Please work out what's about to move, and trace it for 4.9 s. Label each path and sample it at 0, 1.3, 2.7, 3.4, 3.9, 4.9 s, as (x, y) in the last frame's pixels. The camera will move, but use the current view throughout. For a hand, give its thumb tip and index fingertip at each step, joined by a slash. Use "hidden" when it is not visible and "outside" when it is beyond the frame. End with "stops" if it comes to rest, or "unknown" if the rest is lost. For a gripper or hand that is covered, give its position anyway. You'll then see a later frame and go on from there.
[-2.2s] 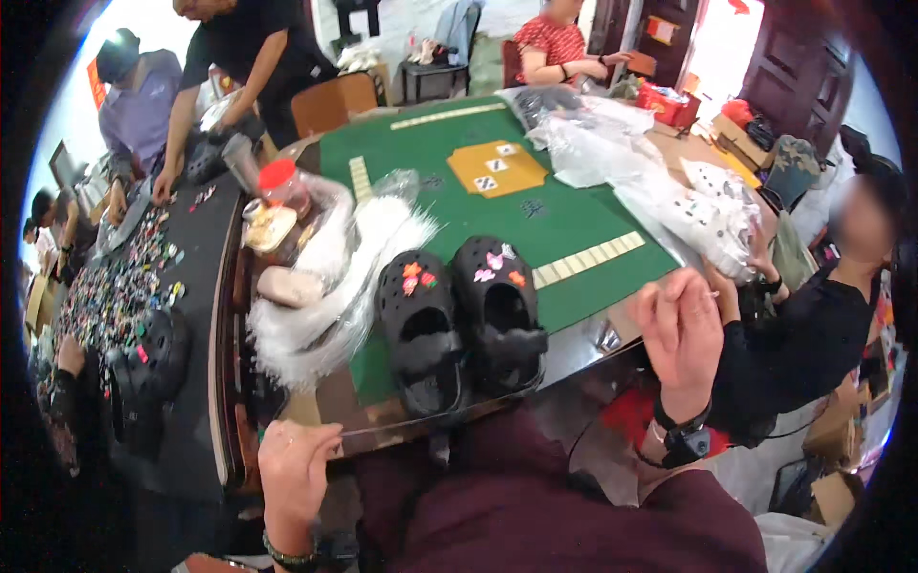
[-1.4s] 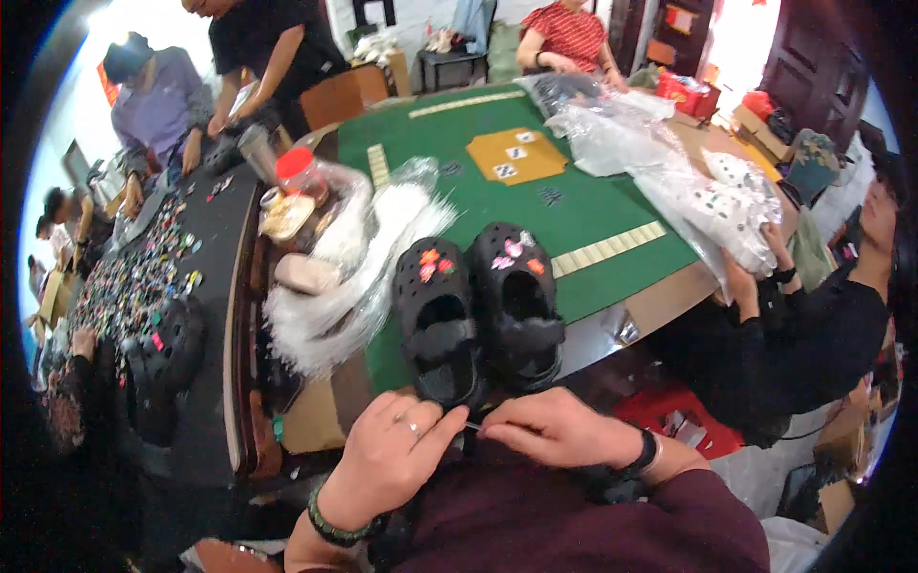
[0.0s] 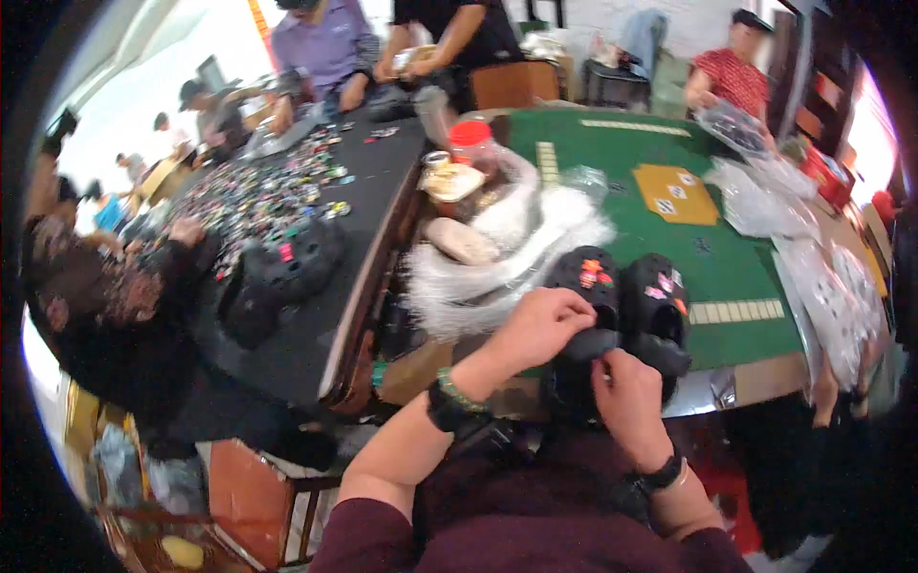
clear plastic loop tie: (597, 344) (663, 399) (610, 412) (673, 315) (673, 362) (637, 362)
left hand: (590, 321)/(590, 319) (672, 342)/(671, 334) (670, 321)/(665, 314) (659, 315)/(659, 317) (653, 363)/(657, 357) (617, 370)/(618, 356)
right hand: (595, 363)/(604, 365) (667, 416)/(660, 411) (662, 379)/(676, 377) (666, 384)/(690, 342) (652, 378)/(660, 349) (654, 375)/(659, 366)

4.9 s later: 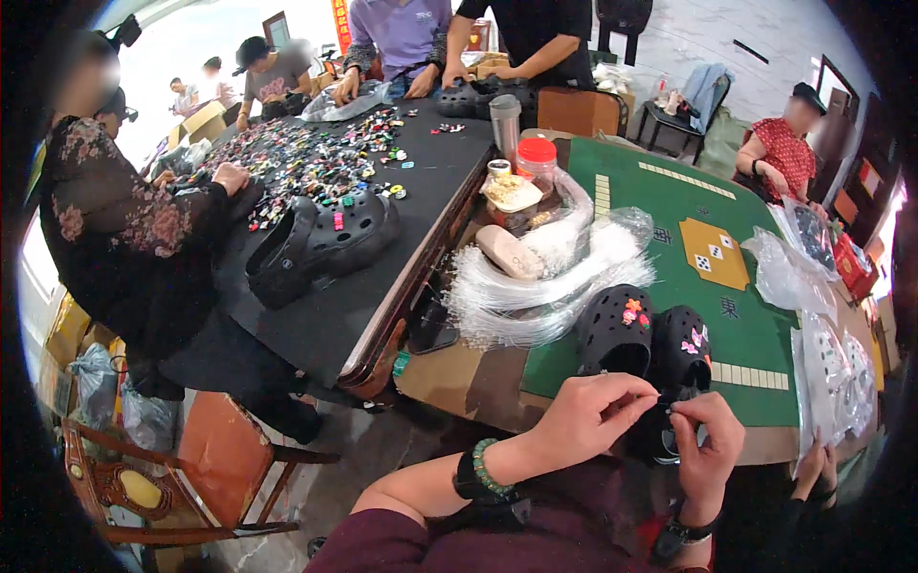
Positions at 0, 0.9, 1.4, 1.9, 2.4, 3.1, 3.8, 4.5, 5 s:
clear plastic loop tie: (664, 403) (654, 395) (659, 399) (644, 396) (647, 398) (643, 408) stops
left hand: (645, 406)/(649, 393) (622, 389)/(628, 381) (627, 397)/(634, 389) (619, 399)/(626, 388) (619, 403)/(623, 394) (626, 409)/(627, 391) (629, 411)/(628, 379) stops
right hand: (674, 417)/(682, 410) (670, 419)/(680, 411) (683, 412)/(686, 404) (667, 410)/(689, 375) (686, 403)/(680, 392) (652, 412)/(653, 401) stops

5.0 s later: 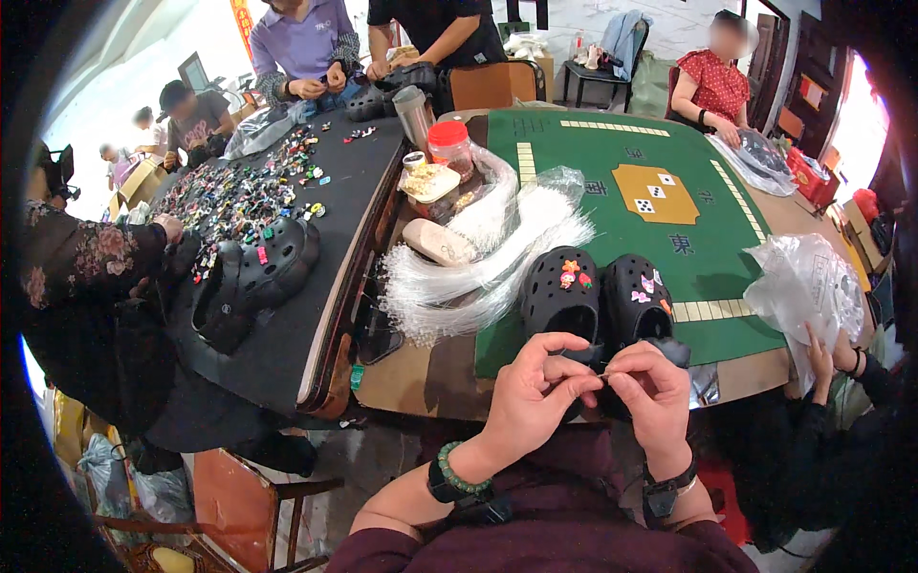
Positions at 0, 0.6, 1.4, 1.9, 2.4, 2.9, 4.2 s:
left hand: (587, 380)/(579, 343) (587, 382)/(580, 346) (591, 383)/(589, 346) (589, 378)/(592, 369) (598, 382)/(601, 373) (591, 378)/(597, 372) (598, 389)/(601, 381)

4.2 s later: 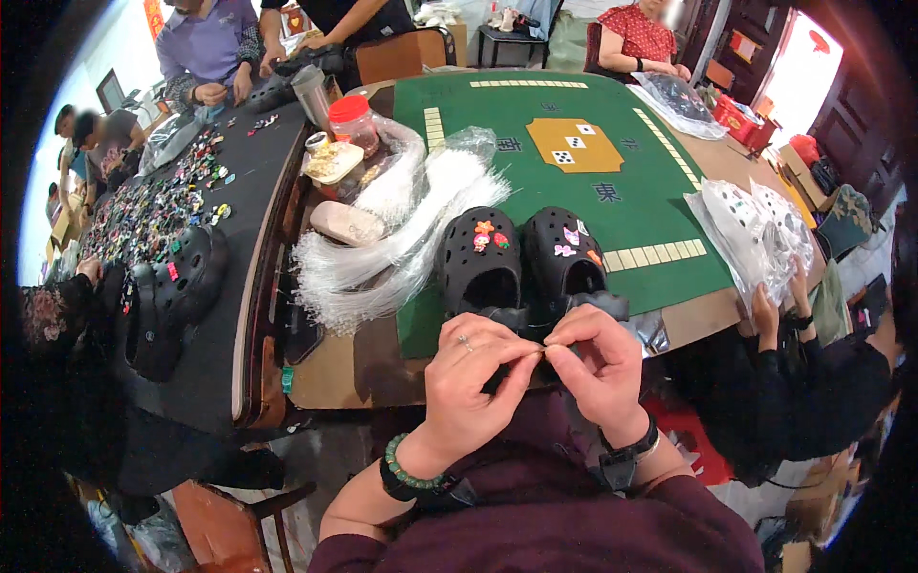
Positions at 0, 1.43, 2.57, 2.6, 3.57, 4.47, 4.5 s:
clear plastic loop tie: (544, 348) (565, 324) (523, 310) (524, 309) (526, 244) stops
left hand: (530, 356)/(530, 349) (540, 344)/(534, 335) (462, 334)/(460, 318) (461, 333)/(459, 318) (331, 350)/(310, 330) (367, 370)/(339, 338) (373, 374)/(341, 339)
right hand: (547, 353)/(550, 345) (560, 336)/(564, 329) (596, 333)/(623, 269) (598, 332)/(625, 270) (611, 339)/(617, 285) (606, 345)/(624, 290) (605, 358)/(625, 294)

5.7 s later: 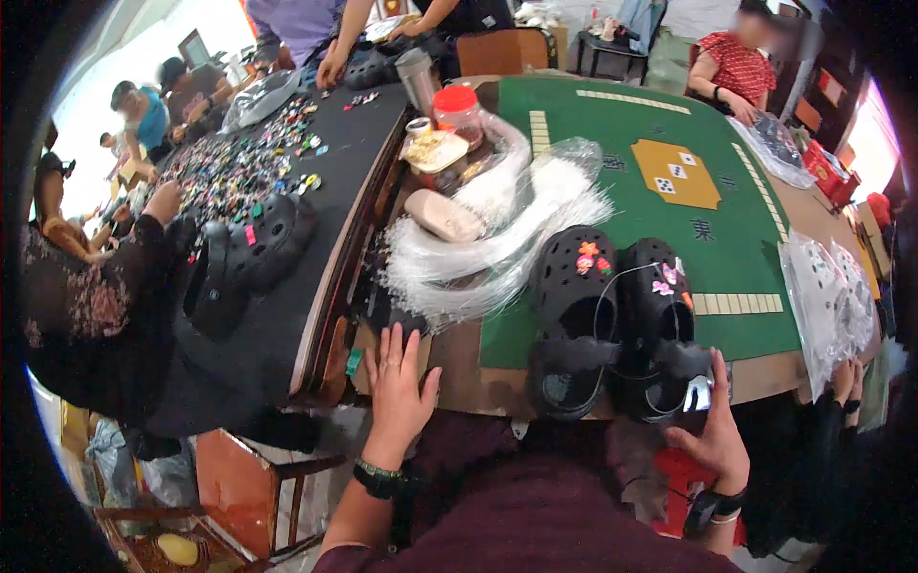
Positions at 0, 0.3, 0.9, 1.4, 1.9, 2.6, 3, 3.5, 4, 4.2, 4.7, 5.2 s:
clear plastic loop tie: (628, 271) (628, 271) (628, 271) (628, 271) (628, 271) (667, 304) (634, 355) (623, 372) (627, 381) (629, 376) (637, 376) (663, 305)
black clog with orange star and strawberry charms: (574, 321) (574, 321) (574, 312) (572, 302) (572, 324) (568, 314) stops
left hand: (435, 371)/(413, 333) (431, 365)/(406, 329) (588, 374)/(594, 331) (619, 363)/(621, 334) (605, 298)/(603, 254) (652, 303)/(647, 296) (612, 361)/(618, 348) (602, 375)/(606, 356) (611, 400)/(620, 382) (604, 391)/(609, 373) (619, 406)/(622, 383) (384, 394)/(370, 371)
right hand: (671, 436)/(717, 356) (668, 419)/(713, 347) (661, 387)/(701, 329) (653, 373)/(676, 330) (645, 370)/(658, 333) (675, 377)/(689, 316) (649, 373)/(651, 362) (639, 383)/(646, 371) (630, 387)/(635, 376) (643, 380)/(651, 370) (641, 380)/(648, 370) (701, 325)/(695, 318)

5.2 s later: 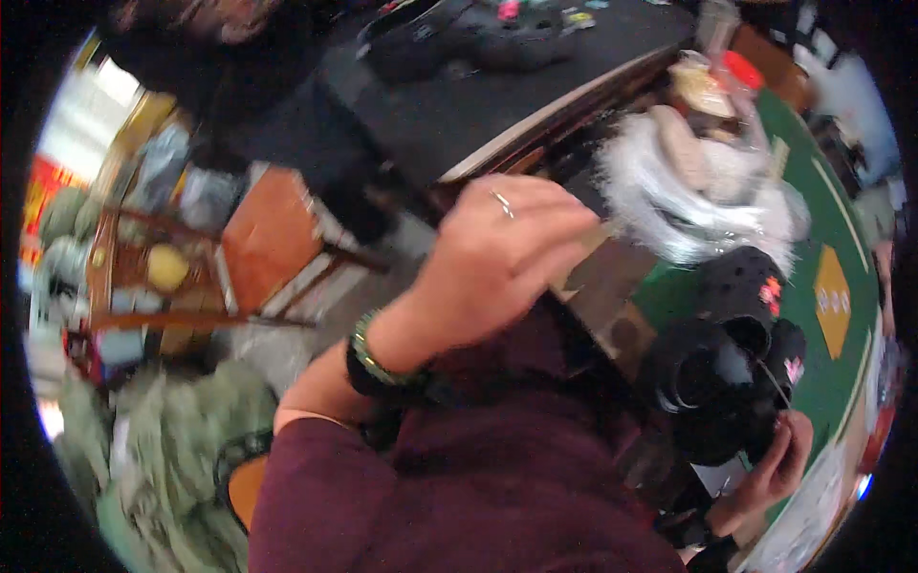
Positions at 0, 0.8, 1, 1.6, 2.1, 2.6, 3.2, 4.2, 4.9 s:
clear plastic loop tie: (775, 387) (775, 367) (774, 364) (774, 363) (782, 366) stops
pair of black clogs with star and soccer ball charms: hidden (357, 400) (359, 401) (336, 377) (247, 137) outside (342, 23) outside (252, 0)
left hand: (564, 257)/(579, 224) (329, 417)/(313, 417) (363, 439)/(343, 438) (347, 413)/(334, 413) (234, 276)/(201, 253) (323, 36)/(299, 6) outside unknown
right hand: (783, 431)/(785, 421) (803, 357)/(797, 352) (802, 358)/(798, 353) (801, 360)/(797, 353) (784, 372)/(786, 366) stops

